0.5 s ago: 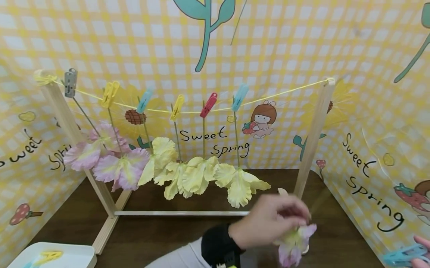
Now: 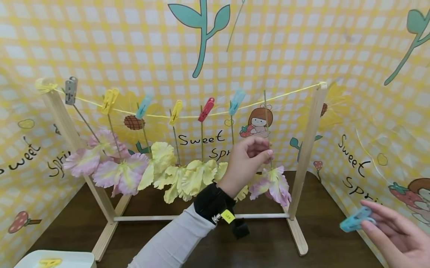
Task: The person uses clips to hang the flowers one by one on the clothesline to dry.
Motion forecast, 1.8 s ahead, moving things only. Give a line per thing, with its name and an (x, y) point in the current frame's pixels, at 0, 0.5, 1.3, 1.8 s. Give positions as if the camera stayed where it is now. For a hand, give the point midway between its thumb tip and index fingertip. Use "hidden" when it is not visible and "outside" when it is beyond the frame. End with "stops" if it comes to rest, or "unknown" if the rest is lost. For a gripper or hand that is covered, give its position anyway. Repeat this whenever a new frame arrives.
pink artificial flower: (272, 185) (266, 181) (266, 177) hidden
light blue clothespin: (356, 220) (307, 123) (271, 92) hidden
right hand: (356, 208) (303, 122) (267, 84) unknown

